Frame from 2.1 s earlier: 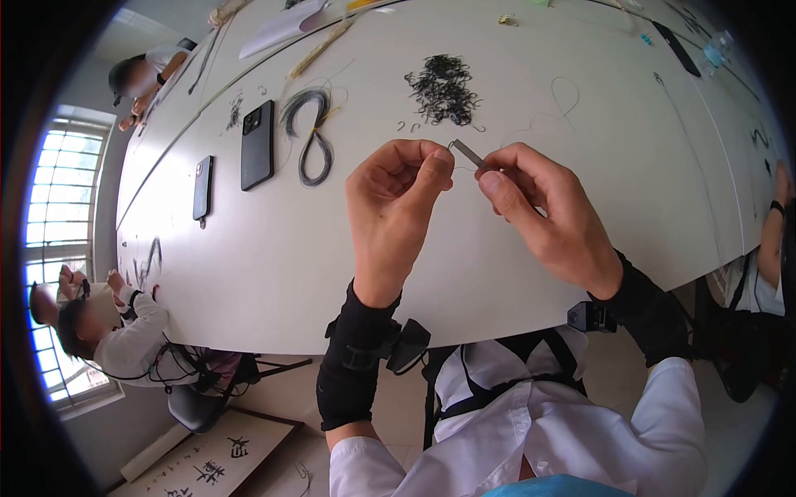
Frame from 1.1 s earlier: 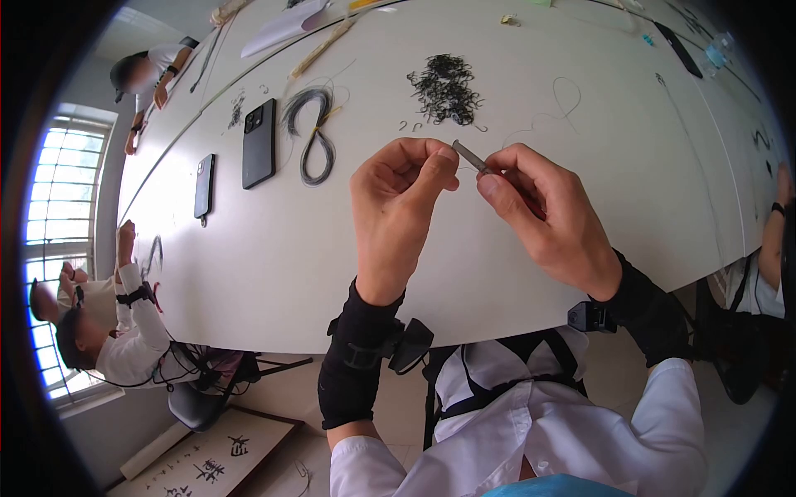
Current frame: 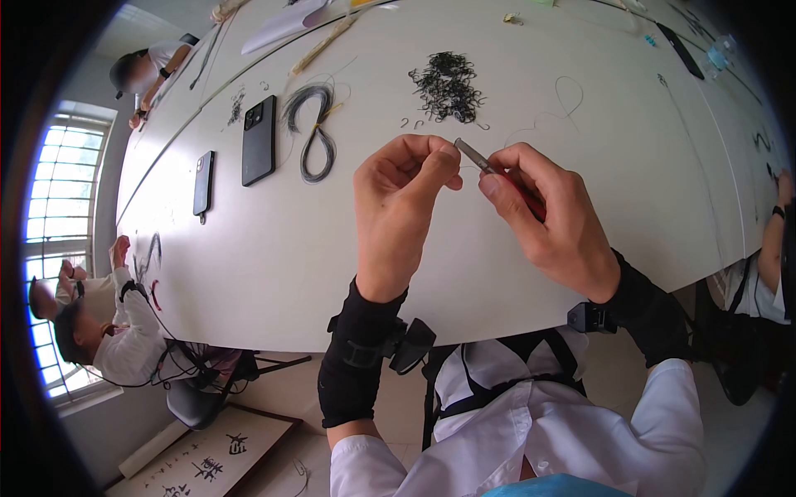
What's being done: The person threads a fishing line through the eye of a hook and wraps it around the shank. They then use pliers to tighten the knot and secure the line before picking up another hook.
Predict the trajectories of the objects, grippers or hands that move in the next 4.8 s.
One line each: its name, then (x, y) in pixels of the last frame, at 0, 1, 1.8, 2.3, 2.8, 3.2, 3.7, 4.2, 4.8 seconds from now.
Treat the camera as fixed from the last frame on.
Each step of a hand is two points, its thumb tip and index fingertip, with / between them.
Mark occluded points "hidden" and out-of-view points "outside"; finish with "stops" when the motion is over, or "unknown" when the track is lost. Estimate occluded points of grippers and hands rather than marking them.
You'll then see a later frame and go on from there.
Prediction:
red and black pliers: (489, 168) (525, 127) (532, 146) (534, 126) (532, 123) (530, 126) (529, 128) (531, 126) (535, 133)
small black fishing hook: (455, 144) (495, 161) (502, 159) (504, 161) (501, 156) stops
thin fishing line strand: (556, 114) (570, 109) stops
left hand: (448, 151)/(453, 156) (486, 166)/(487, 167) (490, 161)/(494, 157) (484, 158)/(496, 158) (477, 149)/(495, 152) (479, 152)/(497, 155) (480, 152)/(498, 155) (478, 150)/(494, 150) (484, 154)/(495, 155)
right hand: (487, 182)/(496, 180) (512, 159)/(506, 132) (518, 169)/(521, 125) (517, 159)/(506, 135) (514, 151)/(501, 133) (516, 150)/(498, 136) (517, 152)/(496, 138) (518, 149)/(500, 139) (512, 162)/(515, 129)

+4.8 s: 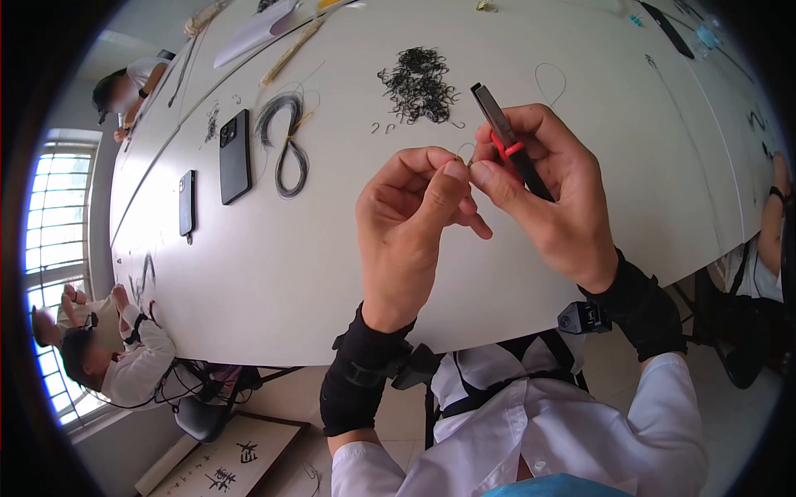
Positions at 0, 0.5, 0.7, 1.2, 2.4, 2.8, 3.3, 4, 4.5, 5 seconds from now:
red and black pliers: (506, 135) (503, 132) (502, 131) (501, 133) (485, 170) (485, 171) (491, 140) (495, 135) (497, 134) (494, 147)
small black fishing hook: (468, 163) (467, 165) (466, 164) (467, 164) (452, 157) (450, 158) (472, 167) (474, 171) (474, 173) (479, 180)
left hand: (450, 165)/(463, 164) (447, 168)/(463, 167) (447, 166)/(463, 165) (448, 165)/(461, 165) (449, 167)/(453, 167) (446, 165)/(450, 168) (449, 166)/(463, 173) (450, 169)/(468, 172) (447, 169)/(464, 168) (455, 187)/(464, 172)
right hand: (481, 171)/(484, 132) (481, 171)/(483, 137) (481, 172)/(481, 137) (479, 170)/(478, 140) (493, 183)/(495, 193) (493, 186)/(496, 195) (486, 161)/(474, 163) (485, 165)/(474, 153) (483, 164)/(474, 153) (499, 173)/(475, 166)

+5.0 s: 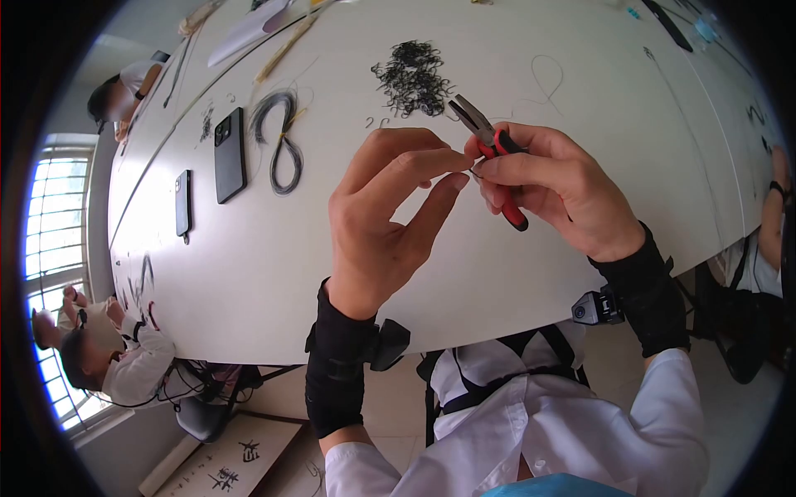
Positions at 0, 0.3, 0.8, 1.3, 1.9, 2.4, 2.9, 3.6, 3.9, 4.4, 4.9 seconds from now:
red and black pliers: (489, 138) (493, 129) (471, 150) (466, 153) (467, 155) (467, 155) (468, 155) (469, 154) (468, 155) (500, 115) (506, 115)
small black fishing hook: (474, 171) (458, 152) (429, 130) (429, 133) (430, 131) (430, 130) (432, 130) (432, 130) (432, 132) (471, 154) (478, 151)
thin fishing line strand: (540, 101) (540, 100) (532, 99) (527, 100) (524, 100) (524, 101) (523, 101) (524, 101) (523, 100) (530, 85) (531, 83)
left hand: (450, 180)/(458, 164) (448, 165)/(444, 155) (411, 141)/(433, 149) (419, 141)/(434, 146) (418, 142)/(433, 147) (418, 141)/(432, 148) (416, 142)/(435, 151) (414, 143)/(433, 152) (415, 144)/(433, 153) (460, 164)/(463, 171) (456, 157)/(471, 166)
right hand: (494, 164)/(469, 158) (492, 145)/(479, 158) (474, 165)/(479, 166) (469, 168)/(479, 167) (466, 171)/(481, 171) (467, 169)/(482, 170) (468, 170)/(483, 170) (468, 173)/(484, 169) (469, 174)/(484, 169) (484, 148)/(480, 121) (492, 151)/(484, 117)

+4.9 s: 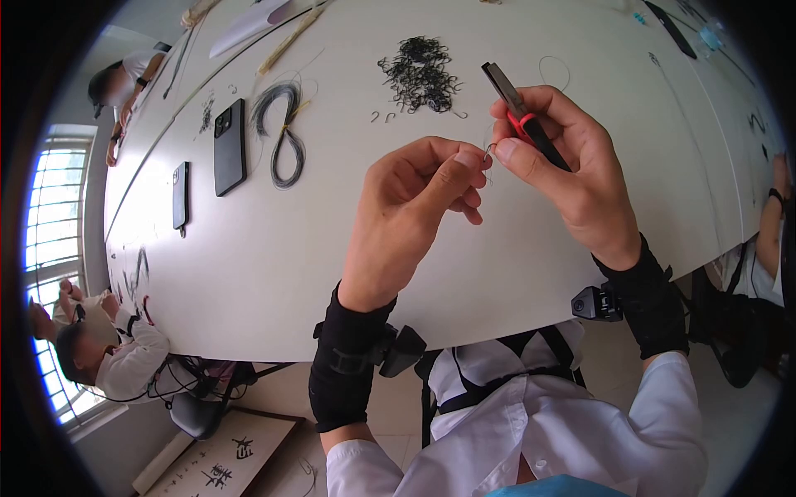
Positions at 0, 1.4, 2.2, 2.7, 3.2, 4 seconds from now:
red and black pliers: (520, 113) (508, 120) (509, 122) (561, 26) (558, 32) (566, 40)
small black fishing hook: (490, 148) (491, 155) (491, 155) (463, 139) (460, 137) (474, 145)
thin fishing line strand: (546, 83) (550, 95) (555, 96) (556, 99) (545, 99) (553, 84)
left hand: (469, 153)/(482, 163) (473, 174)/(472, 164) (472, 171)/(470, 161) (452, 151)/(448, 151) (452, 152)/(448, 149) (456, 159)/(456, 149)
right hand: (505, 148)/(496, 115) (504, 152)/(486, 131) (506, 149)/(489, 129) (564, 33)/(565, 29) (561, 40)/(559, 30) (491, 143)/(487, 141)

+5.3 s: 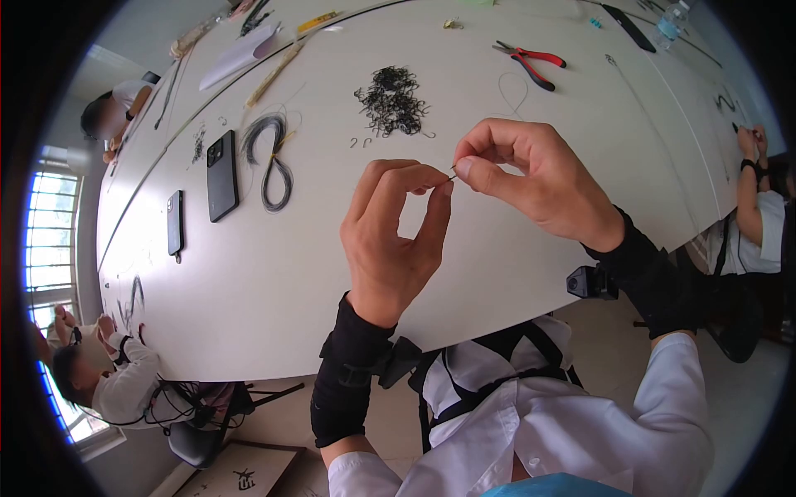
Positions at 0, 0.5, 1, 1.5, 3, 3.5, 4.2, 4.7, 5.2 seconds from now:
thin fishing line strand: (512, 111) (514, 112) (567, 231) hidden hidden hidden hidden hidden hidden
thin fishing line strand: hidden hidden hidden hidden hidden hidden (272, 188) (267, 182) (327, 227)
left hand: (439, 188)/(436, 177) (441, 188)/(438, 184) (523, 253)/(528, 246) (502, 267)/(524, 249) (338, 214)/(339, 199) (259, 206)/(267, 188) (256, 207)/(267, 189) (257, 184)/(266, 173) (260, 171)/(262, 166)

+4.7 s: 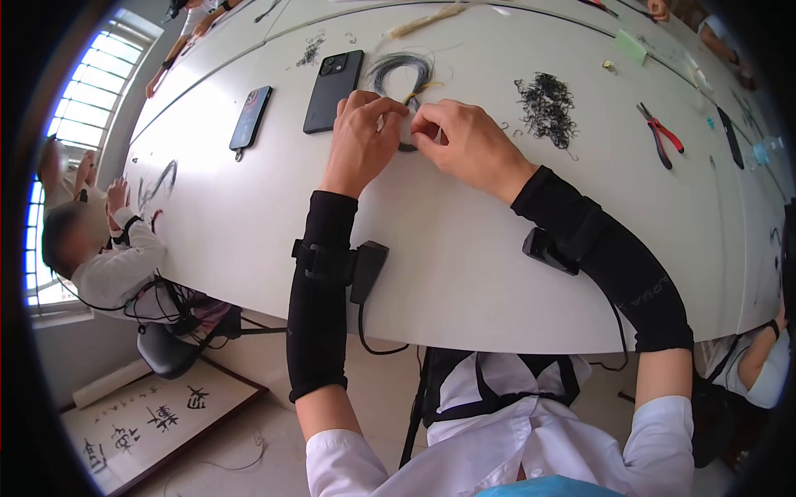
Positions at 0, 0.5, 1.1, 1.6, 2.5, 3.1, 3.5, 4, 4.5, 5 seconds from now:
thin fishing line strand: (410, 119) (545, 209) (575, 185) (608, 212) (637, 226) (624, 221) (613, 226) (607, 225) stops
small black fishing hook: (517, 133) (517, 133) (517, 133) (517, 133) (517, 133) (517, 133) (531, 133) (548, 137) (555, 129) (555, 129)
left hand: (388, 115)/(401, 110) (399, 104)/(400, 100) (500, 92)/(521, 101) (553, 144)/(549, 155) (501, 125)/(513, 120) (510, 131)/(513, 125) (529, 133)/(526, 127) (550, 137)/(548, 134) (554, 128)/(558, 134) (550, 125)/(556, 130)
right hand: (419, 136)/(424, 134) (606, 191)/(602, 185) (604, 221)/(610, 220) (632, 180)/(631, 166) (660, 93)/(643, 94) (622, 101)/(608, 107) (582, 124)/(572, 132) (568, 138)/(560, 146) (571, 130)/(563, 139) (572, 130)/(561, 145)

